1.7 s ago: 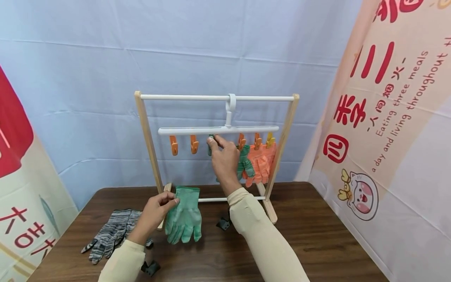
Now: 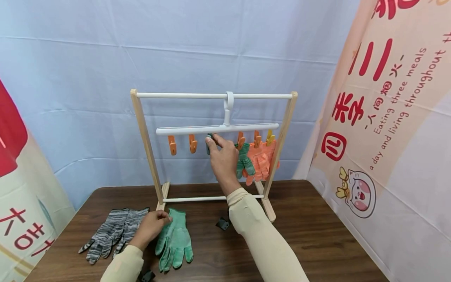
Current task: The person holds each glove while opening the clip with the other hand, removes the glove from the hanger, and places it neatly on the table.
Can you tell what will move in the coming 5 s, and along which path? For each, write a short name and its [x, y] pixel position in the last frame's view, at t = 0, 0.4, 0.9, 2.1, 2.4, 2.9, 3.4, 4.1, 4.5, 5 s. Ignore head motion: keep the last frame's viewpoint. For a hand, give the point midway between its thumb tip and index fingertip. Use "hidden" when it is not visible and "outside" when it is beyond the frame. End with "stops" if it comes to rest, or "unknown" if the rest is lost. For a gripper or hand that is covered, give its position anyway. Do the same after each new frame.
left hand: [177, 218] [174, 221] [171, 220] [184, 204] [187, 202] [195, 198] [206, 188] [212, 180] [213, 170] [217, 162]
right hand: [214, 135] [214, 136] [213, 136] [212, 137] [215, 137] [230, 134] [247, 136] [243, 136] [240, 138] [238, 139]

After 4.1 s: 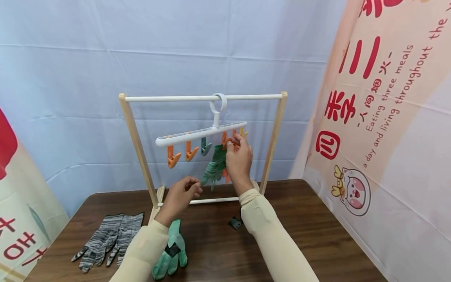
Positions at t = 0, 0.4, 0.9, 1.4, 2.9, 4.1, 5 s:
striped green glove: [216, 166] [216, 166] [216, 166] [216, 166] [218, 177] [215, 186] [214, 207]
left hand: [206, 184] [207, 174] [211, 165] [217, 161] [222, 164] [216, 173] [215, 192]

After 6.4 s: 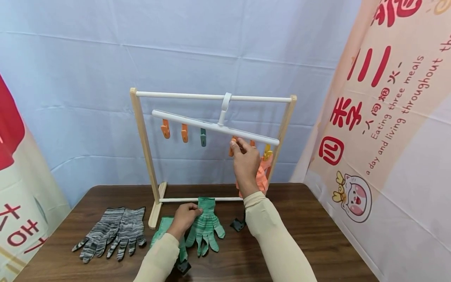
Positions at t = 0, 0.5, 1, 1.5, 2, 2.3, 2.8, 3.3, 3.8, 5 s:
left hand: [207, 208] [201, 215] [201, 219] [202, 217] [215, 192] [225, 183] [230, 180] [233, 177] [235, 170] [241, 166]
right hand: [238, 139] [238, 139] [238, 139] [238, 139] [239, 140] [242, 141] [252, 143] [260, 144] [258, 145] [255, 144]

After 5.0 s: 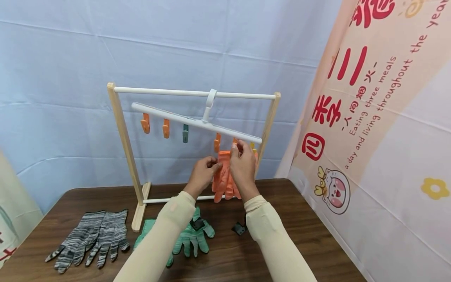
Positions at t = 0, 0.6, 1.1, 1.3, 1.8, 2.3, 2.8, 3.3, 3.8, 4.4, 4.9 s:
orange glove: [223, 176] [224, 178] [223, 181] [222, 182] [210, 187] [205, 193] [215, 200] [224, 209] [226, 215] [224, 223] [226, 227]
left hand: [227, 164] [226, 164] [224, 166] [222, 166] [211, 172] [206, 177] [216, 184] [224, 193] [224, 199] [221, 207] [223, 211]

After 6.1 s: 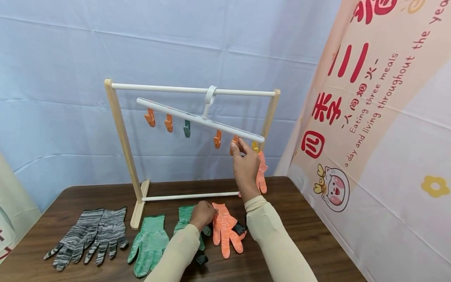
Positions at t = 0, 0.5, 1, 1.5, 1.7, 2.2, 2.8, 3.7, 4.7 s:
orange glove: [261, 173] [261, 173] [261, 173] [261, 173] [261, 173] [261, 173] [261, 173] [245, 178] [234, 187]
left hand: [220, 212] [219, 209] [223, 191] [229, 181] [232, 176] [240, 170] [244, 165] [249, 162] [237, 171]
right hand: [240, 140] [240, 141] [244, 141] [249, 141] [254, 142] [270, 144] [263, 144] stops

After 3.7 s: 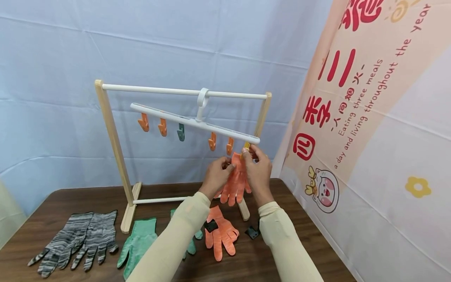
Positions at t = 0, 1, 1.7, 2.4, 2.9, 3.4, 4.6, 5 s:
orange glove: [236, 179] [225, 189] [209, 191] [190, 196] [182, 199] [171, 202] [131, 216] [118, 221]
left hand: [241, 163] [229, 173] [213, 174] [195, 178] [186, 180] [175, 182] [134, 192] [121, 197]

